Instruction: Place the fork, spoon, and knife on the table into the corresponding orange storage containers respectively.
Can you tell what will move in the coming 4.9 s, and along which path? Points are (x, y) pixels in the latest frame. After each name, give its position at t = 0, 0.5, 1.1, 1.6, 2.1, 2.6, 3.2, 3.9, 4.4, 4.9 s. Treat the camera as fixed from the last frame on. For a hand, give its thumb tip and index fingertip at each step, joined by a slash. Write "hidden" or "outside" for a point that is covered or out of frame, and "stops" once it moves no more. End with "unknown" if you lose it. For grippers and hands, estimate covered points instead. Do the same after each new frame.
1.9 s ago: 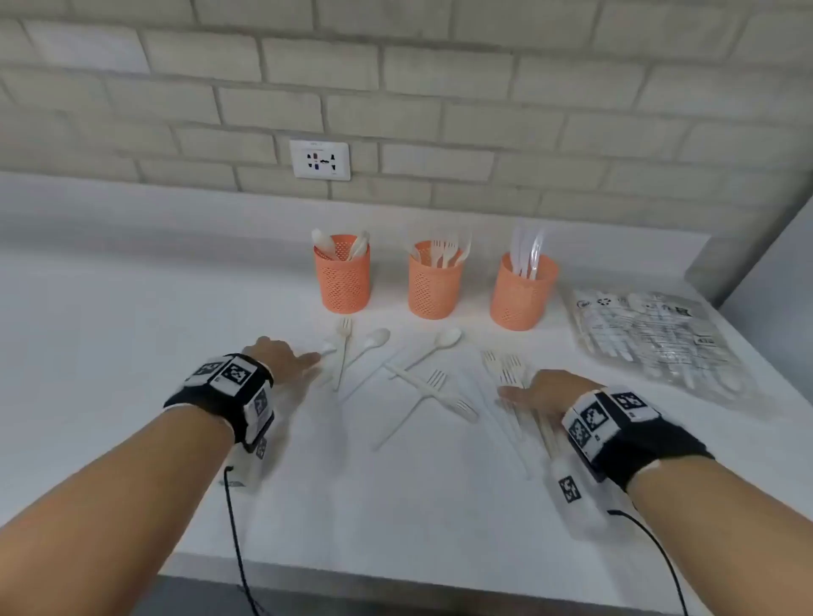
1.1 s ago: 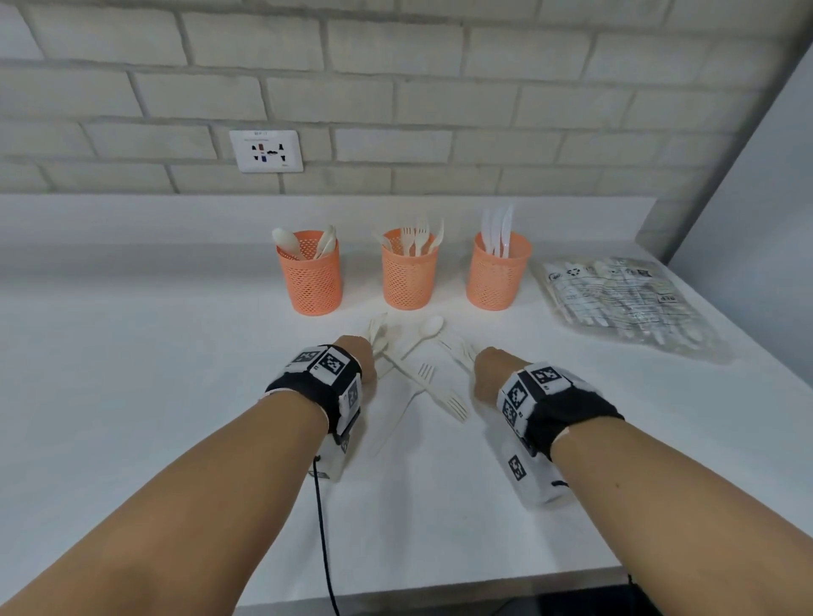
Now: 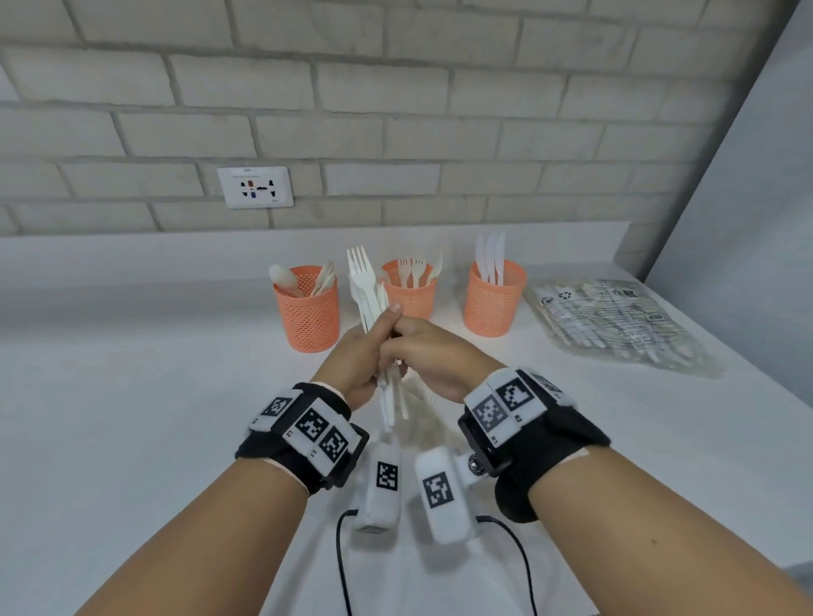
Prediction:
bunch of white plastic forks and spoons: (376, 324) (372, 314) (387, 319) (383, 318) (371, 317) (402, 320) (446, 286) (475, 254) (481, 269) (505, 270)
left hand: (400, 304)/(413, 334) (403, 308)/(398, 315) (418, 321)/(413, 327) (417, 323)/(408, 327) (404, 324)/(397, 327) (436, 319)/(433, 318) (480, 283)/(468, 280) (512, 254)/(490, 251) (512, 265)/(516, 279) (448, 273)/(460, 270)
right hand: (376, 361)/(365, 351) (433, 401)/(439, 407) (494, 357)/(496, 371) (453, 386)/(457, 384) (428, 368)/(436, 358) (467, 328)/(454, 301) (468, 297)/(454, 290) (473, 300)/(454, 281) (501, 339)/(476, 318) (507, 332)/(495, 308)

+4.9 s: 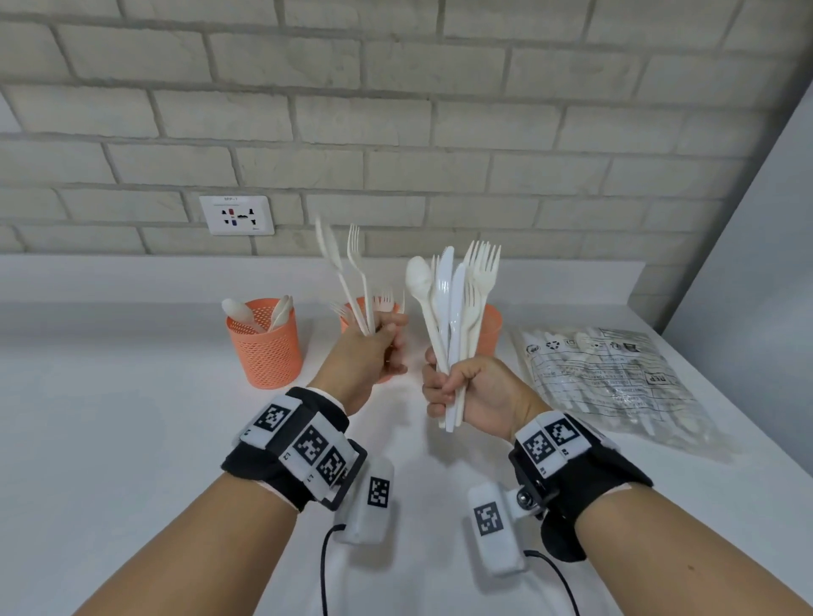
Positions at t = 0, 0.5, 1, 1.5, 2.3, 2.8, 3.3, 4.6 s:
bunch of white plastic forks and spoons: (452, 324) (427, 326) (401, 330) (400, 337) (401, 335) (401, 337) (397, 329) (291, 315)
few white plastic knives: (450, 318) (421, 313) (395, 317) (410, 330) (443, 340) (479, 283) (460, 298) (460, 298)
left hand: (392, 322)/(406, 319) (431, 326)/(443, 330) (423, 340)/(427, 337) (421, 359)/(437, 334) (427, 340)/(435, 338) (422, 342)/(432, 345) (421, 333)/(426, 331) (320, 318)/(336, 317)
right hand: (445, 396)/(436, 366) (429, 403)/(416, 379) (410, 401)/(402, 405) (393, 328)/(412, 311) (444, 311)/(438, 320) (481, 267)/(474, 267) (444, 258)/(439, 263) (365, 220)/(375, 223)

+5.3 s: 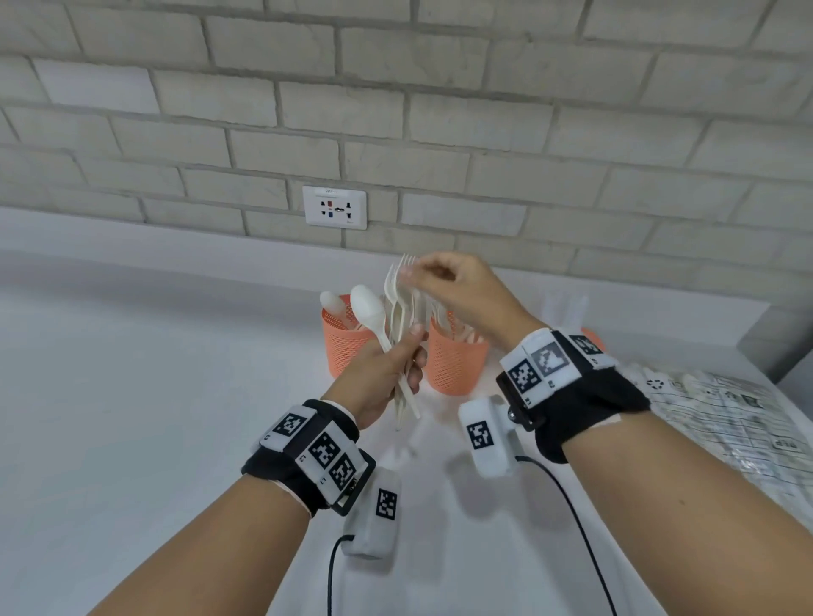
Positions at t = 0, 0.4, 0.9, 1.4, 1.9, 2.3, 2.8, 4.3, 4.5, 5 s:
bunch of white plastic forks and spoons: (396, 330) (425, 339) (433, 336) (453, 335) (429, 340) (428, 329) (399, 336) (392, 321) (416, 317) (399, 309)
few white plastic forks: hidden (478, 247) (474, 299) (513, 293) (530, 276) (452, 278) (499, 227) (479, 306) stops
left hand: (421, 322)/(431, 342) (454, 347)/(450, 356) (465, 335)/(468, 349) (477, 333)/(480, 350) (456, 341)/(457, 346) (443, 346)/(437, 340) (411, 343)/(407, 331) (423, 353)/(412, 322) (432, 352)/(422, 333) (423, 365)/(406, 322)
right hand: (402, 270)/(404, 271) (502, 207)/(489, 208) (453, 304)/(455, 304) (498, 274)/(507, 291) (520, 234)/(523, 236) (437, 282)/(445, 303) (498, 187)/(494, 180) (396, 323)/(399, 306) (422, 285)/(428, 266) (384, 281)/(397, 248)

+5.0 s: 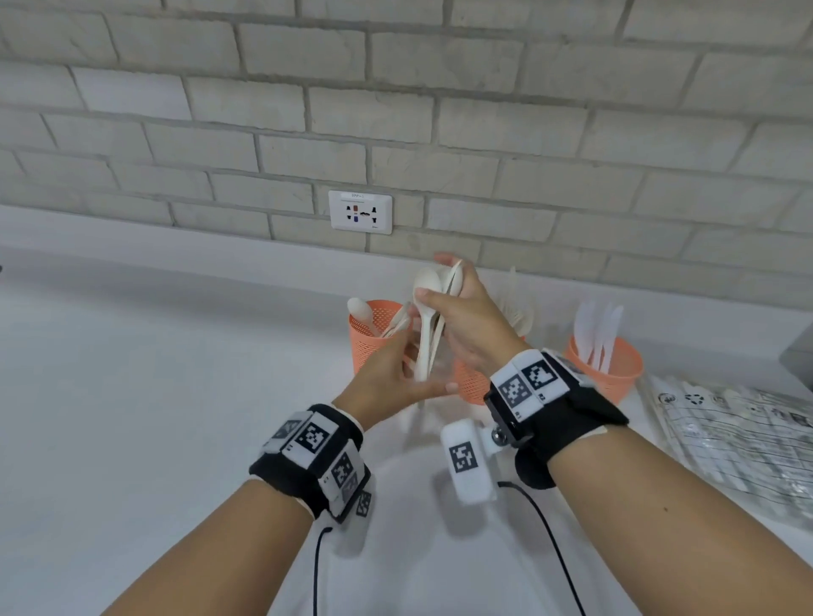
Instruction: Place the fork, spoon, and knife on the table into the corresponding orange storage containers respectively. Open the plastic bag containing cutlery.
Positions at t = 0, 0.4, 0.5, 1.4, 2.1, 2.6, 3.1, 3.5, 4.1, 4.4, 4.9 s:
clear plastic cutlery bag: (743, 445) (743, 445) (743, 445) (743, 445) (773, 451) (791, 456) (775, 525) (657, 511) (532, 466) (540, 464) (554, 499)
bunch of white plastic forks and spoons: (432, 318) (405, 264) (398, 279) hidden (388, 314) stops
few white plastic forks: (514, 311) (514, 311) (514, 311) (488, 329) (495, 324) stops
left hand: (457, 376)/(437, 330) (410, 349)/(339, 291) (412, 344)/(342, 290) (434, 278)/(433, 278) (752, 514)/(718, 442) (786, 564)/(722, 465) (715, 470)/(721, 465) (684, 496)/(667, 477) (534, 386)/(505, 398) (588, 399)/(572, 395) (610, 522)/(592, 520)
right hand: (417, 289)/(431, 256) (411, 232)/(431, 210) (401, 251)/(415, 227) (473, 301)/(483, 317) outside outside (769, 482)/(754, 414) (678, 374)/(660, 415) (655, 341)/(638, 361) (695, 310)/(646, 319) (691, 442)/(705, 461)

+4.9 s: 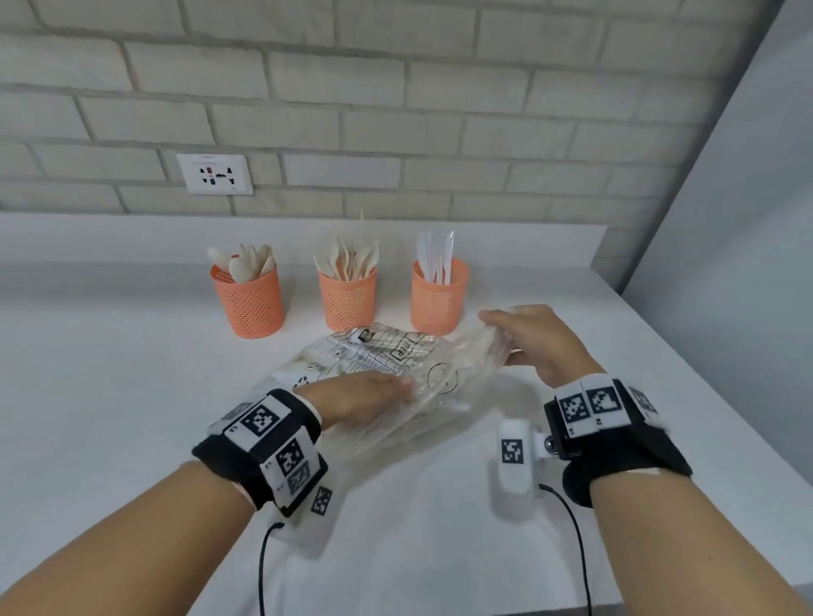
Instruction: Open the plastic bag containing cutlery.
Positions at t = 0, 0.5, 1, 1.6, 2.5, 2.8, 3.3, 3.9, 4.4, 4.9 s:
clear plastic cutlery bag: (387, 378) (392, 396) (363, 395) (368, 397) (343, 397) (345, 398) (338, 388) (342, 387) (338, 388) (345, 390)
left hand: (417, 378)/(420, 389) (392, 327)/(379, 349) (313, 373)/(300, 369) (341, 392)/(355, 376) (325, 397)/(358, 337) (330, 393)/(362, 335) (327, 389)/(361, 322) (327, 381)/(354, 312) (349, 394)/(353, 315) (393, 398)/(355, 311)
right hand: (476, 312)/(487, 325) (427, 352)/(428, 357) (404, 359)/(403, 340) (402, 352)/(419, 344) (350, 410)/(357, 387) (379, 409)/(377, 382) (376, 353)/(369, 342) (343, 357)/(355, 335) (369, 406)/(378, 386) (392, 371)/(391, 365)

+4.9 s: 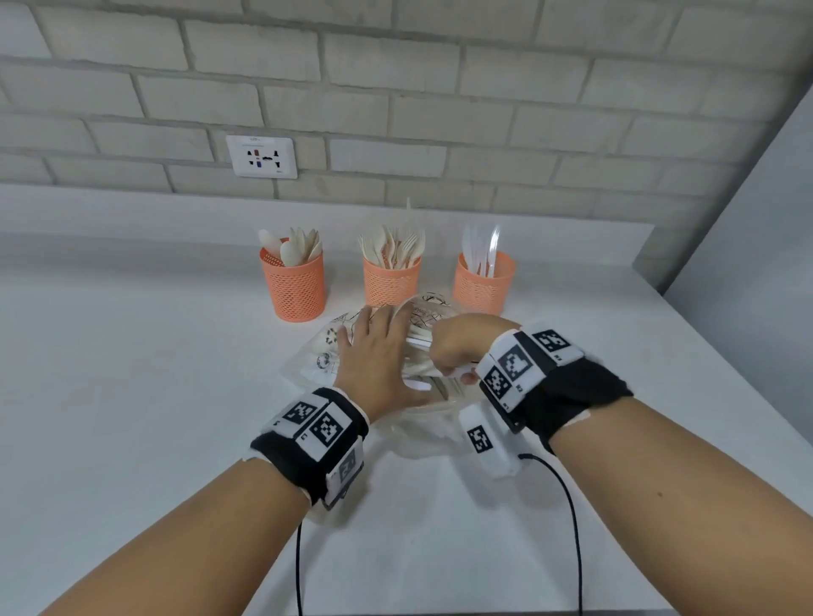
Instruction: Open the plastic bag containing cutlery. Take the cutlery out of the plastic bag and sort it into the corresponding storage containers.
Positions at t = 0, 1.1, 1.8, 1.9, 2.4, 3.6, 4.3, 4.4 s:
clear plastic cutlery bag: (406, 378) (433, 380) (438, 389) (440, 386) (429, 372) stops
bundle of white plastic knives and spoons: (422, 338) (472, 354) (512, 318) (510, 310) (437, 306) (402, 264) (403, 268) (410, 269)
left hand: (442, 389)/(406, 300) (438, 389)/(406, 307) (440, 382)/(427, 338) (436, 335)/(427, 320) (466, 288)/(472, 302) (413, 239)/(430, 255) (410, 240)/(434, 249) (417, 245)/(439, 250)
right hand: (444, 362)/(440, 356) (510, 374)/(485, 343) (497, 349)/(486, 329) (487, 334)/(478, 320) (406, 323)/(414, 346) (404, 267)/(404, 252) (410, 268)/(407, 290) (416, 265)/(408, 284)

